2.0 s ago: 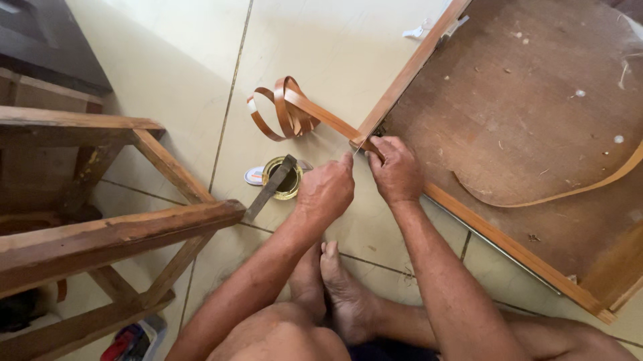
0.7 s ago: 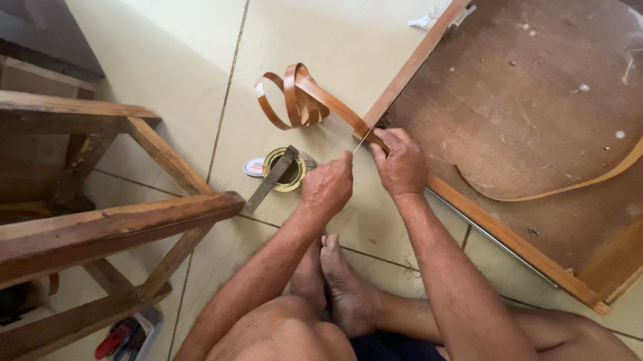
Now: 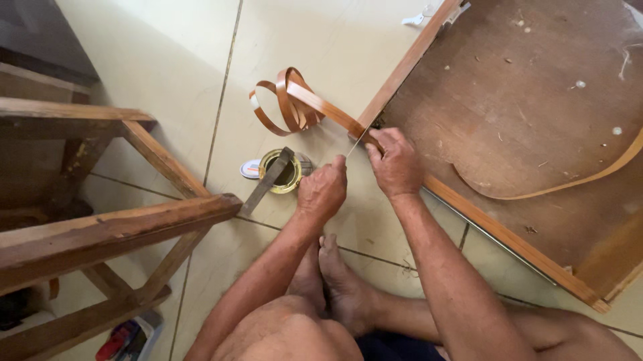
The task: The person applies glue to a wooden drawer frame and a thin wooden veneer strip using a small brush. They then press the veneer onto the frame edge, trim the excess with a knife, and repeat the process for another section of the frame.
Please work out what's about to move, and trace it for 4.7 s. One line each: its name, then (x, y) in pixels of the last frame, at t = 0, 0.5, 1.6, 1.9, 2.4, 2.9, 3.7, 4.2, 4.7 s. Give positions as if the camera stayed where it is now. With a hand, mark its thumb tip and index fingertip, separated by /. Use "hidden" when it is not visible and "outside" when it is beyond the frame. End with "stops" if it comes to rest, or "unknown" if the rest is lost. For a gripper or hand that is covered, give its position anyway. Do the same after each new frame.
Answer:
yellow-handled knife: (350, 152) (354, 145) (354, 148) (348, 153) (353, 179) (359, 207) (362, 199) stops
orange veneer strip: (482, 221) (487, 220) (491, 226) (491, 224) (497, 223) (497, 220) (504, 211) (496, 200) (490, 207)
left hand: (343, 167)/(340, 165) (343, 164)/(342, 163) (347, 167)/(343, 169) (342, 170)/(339, 170) (329, 198)/(325, 199) (354, 218)/(349, 203) (316, 78)/(305, 59) (295, 115)/(288, 100) (375, 144)/(394, 126)
right hand: (369, 146)/(373, 131) (369, 147)/(373, 133) (371, 145)/(374, 132) (371, 143)/(374, 130) (377, 140)/(381, 125) (379, 145)/(388, 130) (380, 134)/(390, 116) (382, 130)/(376, 122) (379, 135)/(406, 99)

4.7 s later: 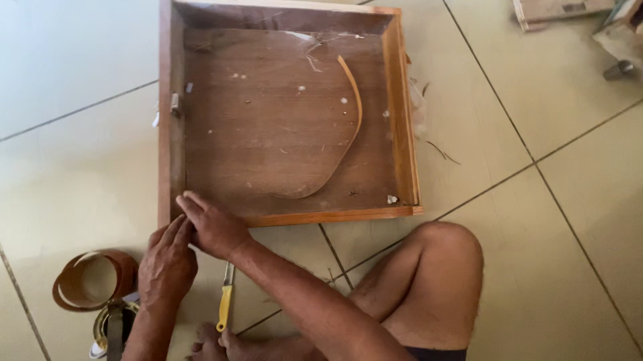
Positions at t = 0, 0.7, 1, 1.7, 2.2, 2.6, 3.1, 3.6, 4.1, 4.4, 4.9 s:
orange veneer strip: (301, 218) (301, 216) (302, 217) (275, 230) (291, 297) (235, 316) (243, 295) (236, 296) (218, 301) (220, 302) (275, 348)
flat metal glue spreader: (115, 331) (115, 331) (115, 331) (115, 331) (115, 331) (115, 331) (99, 341) (106, 334) (92, 357) (96, 339) outside
left hand: (185, 245)/(189, 221) (179, 244)/(181, 223) (181, 245)/(182, 221) (177, 248)/(182, 241) (256, 312)/(261, 302) (205, 330)/(207, 318) outside outside outside outside/(72, 360) outside
right hand: (184, 235)/(182, 198) (331, 223)/(349, 190) (332, 223)/(347, 190) (331, 242)/(324, 224) (303, 290)/(293, 275) (253, 311)/(244, 299) (254, 299)/(248, 285) (245, 299)/(241, 283) (234, 305)/(224, 290) (237, 306)/(229, 290) (222, 316)/(219, 300)

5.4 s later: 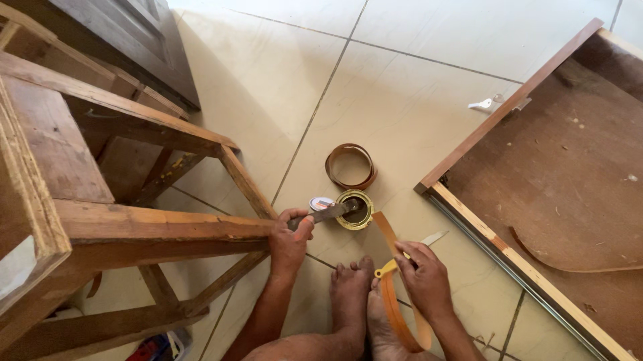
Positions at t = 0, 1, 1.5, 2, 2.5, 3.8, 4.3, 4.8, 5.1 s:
orange veneer strip: (417, 331) (404, 291) (399, 297) (397, 295) (404, 288) (424, 298) (424, 299) (427, 302) (428, 303)
flat metal glue spreader: (325, 214) (328, 223) (329, 226) (329, 223) (338, 230) (327, 213) (331, 218) (335, 234) (336, 221)
left hand: (310, 219)/(307, 213) (305, 234)/(305, 230) (306, 238)/(306, 233) (310, 238)/(308, 232) (321, 237)/(318, 232) (312, 224)/(309, 219) (320, 230)/(315, 226) (321, 243)/(317, 238) (321, 231)/(317, 226)
right hand: (398, 257)/(399, 243) (386, 254)/(389, 231) (383, 253)/(387, 230) (379, 251)/(382, 230) (377, 251)/(380, 233) stops

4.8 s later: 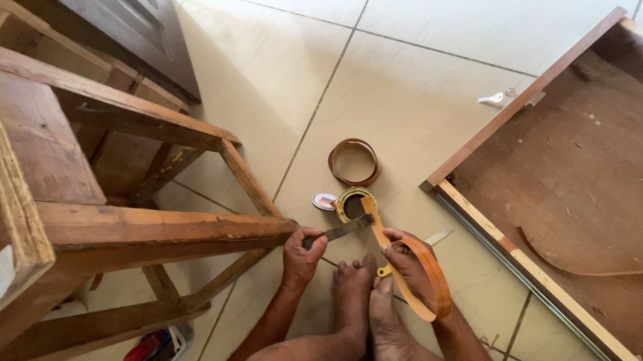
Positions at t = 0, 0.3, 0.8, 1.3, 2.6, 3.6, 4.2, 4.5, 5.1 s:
orange veneer strip: (432, 301) (433, 302) (431, 300) (425, 297) (401, 298) (409, 312) (409, 315) (410, 317) (414, 324)
flat metal glue spreader: (340, 231) (340, 217) (340, 213) (351, 231) (352, 233) (356, 255) (362, 269) (357, 254) (357, 222)
left hand: (324, 238)/(320, 233) (325, 226)/(320, 221) (328, 226)/(322, 221) (336, 244)/(334, 235) (335, 249)/(334, 240) (339, 267)/(341, 258) (339, 273)/(342, 265) (335, 266)/(337, 258) (334, 234)/(334, 225)
right hand: (384, 248)/(384, 232) (385, 248)/(384, 232) (385, 249)/(385, 232) (383, 246)/(387, 231) (397, 269)/(405, 240) (396, 270)/(407, 239) (397, 272)/(409, 242) (396, 273)/(409, 243) (401, 278)/(409, 247)

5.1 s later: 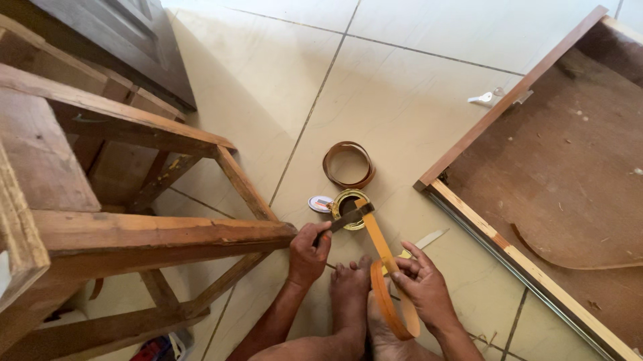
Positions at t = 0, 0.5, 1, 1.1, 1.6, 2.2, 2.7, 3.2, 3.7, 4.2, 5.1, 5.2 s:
orange veneer strip: (409, 319) (428, 319) (425, 302) (423, 297) (508, 233) (465, 276) (481, 303) (426, 329) (427, 336) (490, 316) (484, 319) (483, 316)
left hand: (328, 233)/(327, 224) (324, 227)/(320, 213) (311, 230)/(306, 218) (342, 241)/(343, 231) (400, 298)/(406, 313) (434, 320)/(443, 315) (419, 271)/(432, 270) (427, 239)/(419, 201) (413, 236)/(417, 215) (403, 276)/(417, 270) (383, 289)/(390, 291) (382, 284)/(392, 287)
right hand: (395, 275)/(403, 243) (423, 280)/(434, 251) (436, 266)/(452, 241) (438, 260)/(456, 237) (491, 235)/(494, 235) (485, 246)/(511, 231) (491, 284)/(484, 264) (447, 313)/(441, 284) (440, 325)/(439, 298) (516, 300)/(513, 281) (509, 299)/(506, 280) (504, 300)/(500, 282)

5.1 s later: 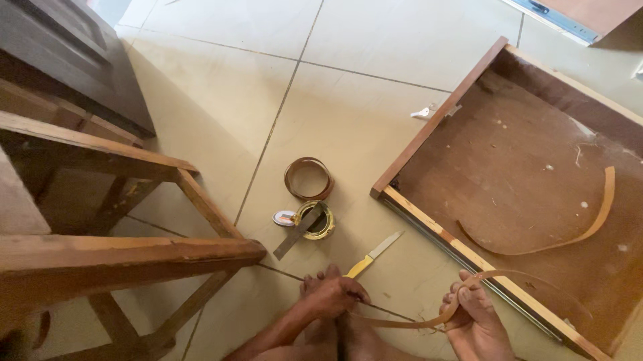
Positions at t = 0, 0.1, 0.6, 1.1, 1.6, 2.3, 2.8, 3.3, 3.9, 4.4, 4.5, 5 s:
orange veneer strip: (447, 314) (446, 311) outside (422, 321) (419, 313) (444, 350) (455, 345) (433, 283) (419, 299) (423, 304) stops
left hand: (355, 299)/(362, 300) (354, 294)/(364, 296) (367, 299)/(366, 298) (372, 275)/(372, 261) (382, 308)/(389, 283) (371, 274)/(375, 271) (368, 263)/(360, 240) (386, 236)/(384, 217) (385, 223)/(404, 196) (391, 224)/(406, 202) (391, 225)/(406, 201) (405, 236)/(419, 210)
right hand: (465, 291)/(461, 275) (461, 293)/(456, 277) (417, 355)/(409, 342) (436, 307)/(437, 286) (428, 300)/(431, 283) (465, 338)/(461, 311) (476, 315)/(478, 294) (429, 263)/(430, 248) (405, 283)/(399, 268) (408, 288)/(402, 271) (409, 288)/(403, 272) (409, 294)/(404, 278)

